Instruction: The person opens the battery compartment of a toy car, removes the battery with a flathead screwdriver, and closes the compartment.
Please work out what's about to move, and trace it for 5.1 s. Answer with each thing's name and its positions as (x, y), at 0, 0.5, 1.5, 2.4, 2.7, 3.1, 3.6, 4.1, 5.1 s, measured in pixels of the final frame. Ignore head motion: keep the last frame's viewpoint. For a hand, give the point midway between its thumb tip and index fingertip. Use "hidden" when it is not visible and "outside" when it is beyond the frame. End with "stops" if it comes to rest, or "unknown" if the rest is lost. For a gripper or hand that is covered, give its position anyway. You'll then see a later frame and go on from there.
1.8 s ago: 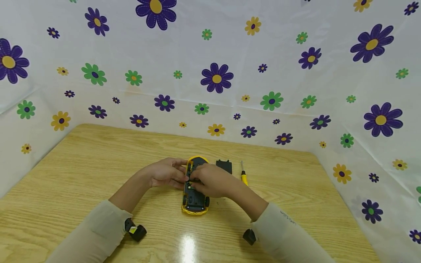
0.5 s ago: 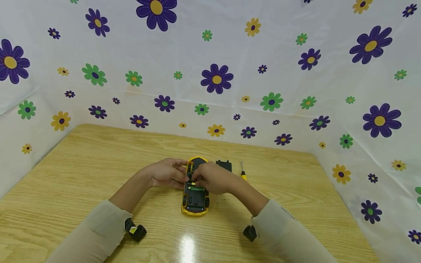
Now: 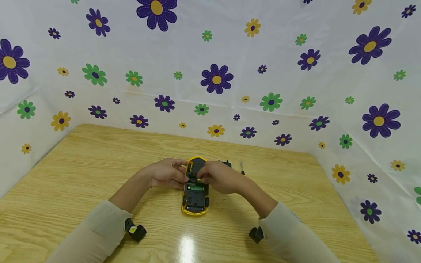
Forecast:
gold and green battery: (199, 180) (203, 176) (219, 180) (219, 182) stops
right hand: (201, 179) (212, 176) (220, 180) (220, 180) (219, 175) (207, 178) (197, 185) stops

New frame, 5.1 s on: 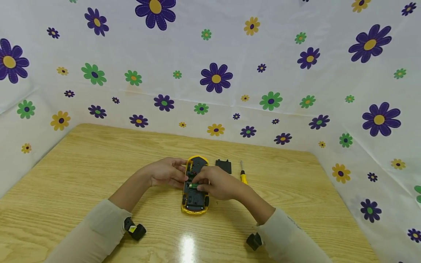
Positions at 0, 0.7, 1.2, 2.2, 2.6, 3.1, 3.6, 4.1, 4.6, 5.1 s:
green battery: (194, 186) (207, 181) (219, 184) (220, 189) stops
right hand: (197, 185) (209, 181) (219, 183) (222, 190) (221, 191) (221, 186) (224, 171) (226, 160) stops

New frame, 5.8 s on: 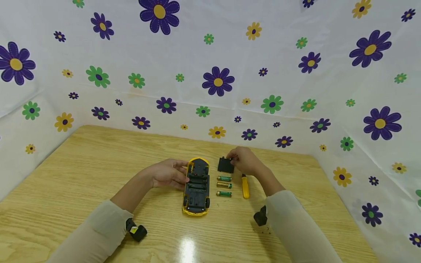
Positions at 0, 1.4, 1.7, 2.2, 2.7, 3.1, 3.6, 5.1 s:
black battery cover: (226, 166) (219, 169) (213, 173) (202, 179) (199, 182) stops
right hand: (229, 160) (223, 163) (217, 166) (207, 172) (203, 174) (203, 174) (203, 173) (202, 176)

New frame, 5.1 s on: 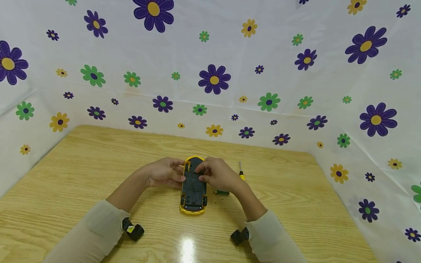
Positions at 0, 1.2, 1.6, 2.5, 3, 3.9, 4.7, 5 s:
right hand: (199, 175) (201, 176) (200, 177) (200, 177) (200, 178) (200, 178) (190, 179) (190, 177)

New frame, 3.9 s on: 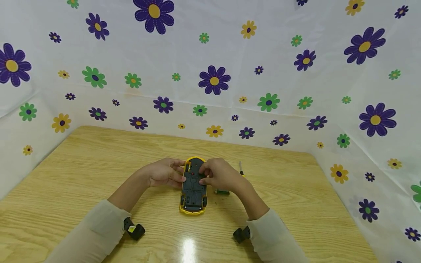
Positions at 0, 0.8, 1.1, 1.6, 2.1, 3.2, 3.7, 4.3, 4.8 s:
yellow toy car: (193, 187) (193, 187) (192, 186) (192, 186) (192, 183) (196, 181) stops
left hand: (188, 170) (187, 169) (187, 168) (187, 167) (189, 162) (186, 149) (184, 161) (192, 168) (192, 167)
right hand: (200, 178) (191, 179) (190, 177) (190, 174) (191, 170) (197, 170) (199, 170) stops

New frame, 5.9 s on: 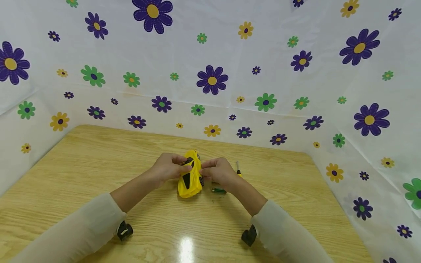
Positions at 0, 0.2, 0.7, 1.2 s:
right hand: (202, 168) (203, 170) (202, 176) (201, 179)

